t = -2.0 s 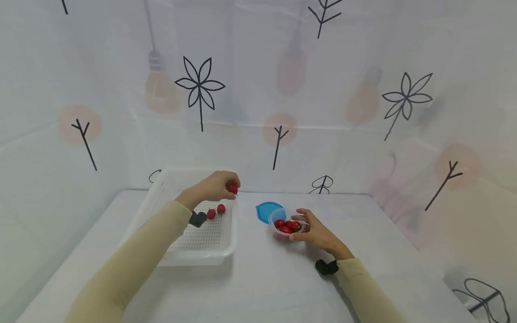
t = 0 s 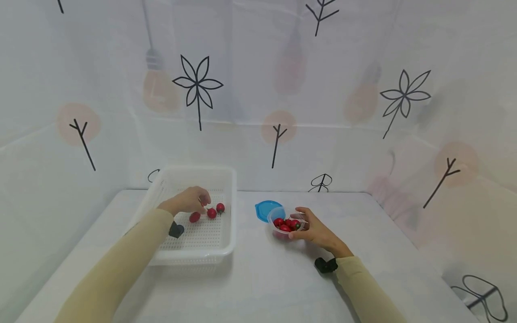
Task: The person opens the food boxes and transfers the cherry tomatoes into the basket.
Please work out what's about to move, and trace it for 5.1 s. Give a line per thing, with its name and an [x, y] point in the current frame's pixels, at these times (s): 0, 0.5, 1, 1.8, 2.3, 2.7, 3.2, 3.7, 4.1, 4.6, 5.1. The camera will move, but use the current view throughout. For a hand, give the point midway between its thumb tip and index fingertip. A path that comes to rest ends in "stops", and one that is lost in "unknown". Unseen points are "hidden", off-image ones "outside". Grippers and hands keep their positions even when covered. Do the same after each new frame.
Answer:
red cherry tomato: [294, 223] [294, 223] [294, 223] [294, 223] [294, 223] [294, 223] [294, 223] [295, 223] [295, 223] [294, 222] [292, 213]
left hand: [214, 209] [220, 204] [244, 198] [289, 208] [295, 221] [300, 222] [303, 224] [304, 228] [305, 229] [301, 223] [298, 214]

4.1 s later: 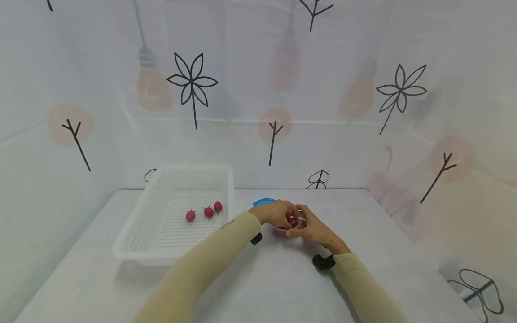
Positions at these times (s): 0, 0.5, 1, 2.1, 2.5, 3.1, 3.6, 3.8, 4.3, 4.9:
red cherry tomato: [292, 221] [291, 219] [289, 210] [231, 195] [218, 201] [216, 213] [218, 227] stops
left hand: [302, 226] [299, 221] [296, 212] [237, 198] [223, 204] [222, 216] [221, 216] [223, 214] [245, 198] [280, 203]

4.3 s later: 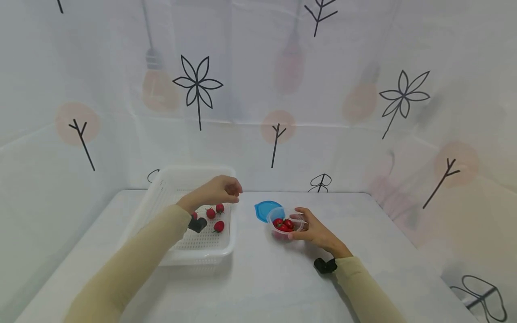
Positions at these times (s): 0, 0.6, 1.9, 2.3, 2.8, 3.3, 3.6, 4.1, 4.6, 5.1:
red cherry tomato: [288, 223] [288, 223] [288, 226] [289, 227] [289, 226] [288, 215] [279, 205] [243, 200] [223, 209] [219, 212]
left hand: [247, 199] [281, 204] [295, 230] [296, 233] [297, 232] [296, 220] [288, 210] [253, 205] [231, 213] [228, 218]

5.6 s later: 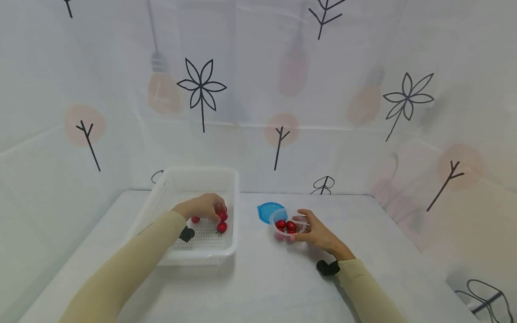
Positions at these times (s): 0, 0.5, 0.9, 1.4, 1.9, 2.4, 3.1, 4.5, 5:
left hand: [229, 218] [229, 217] [243, 203] [274, 206] [293, 211] [295, 222] [300, 227] [297, 230] [294, 229]

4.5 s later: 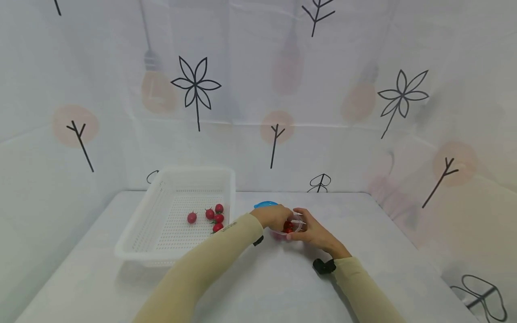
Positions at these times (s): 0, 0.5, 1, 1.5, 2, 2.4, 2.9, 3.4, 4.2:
red cherry tomato: hidden hidden hidden [282, 217] [272, 210] [244, 202] [222, 203] [210, 215] [207, 234]
left hand: [296, 230] [293, 229] [291, 228] [289, 223] [280, 213] [253, 205] [229, 206] [216, 217] [219, 216]

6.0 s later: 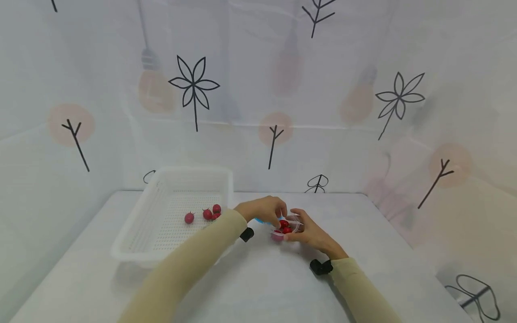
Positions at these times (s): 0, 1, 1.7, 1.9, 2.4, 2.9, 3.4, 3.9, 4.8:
red cherry tomato: [284, 223] [286, 226] [286, 227] [287, 227] [287, 227] [288, 227] [289, 226] [286, 213] [237, 197]
left hand: [290, 224] [296, 234] [297, 235] [297, 235] [297, 236] [297, 235] [299, 233] [294, 220] [246, 201]

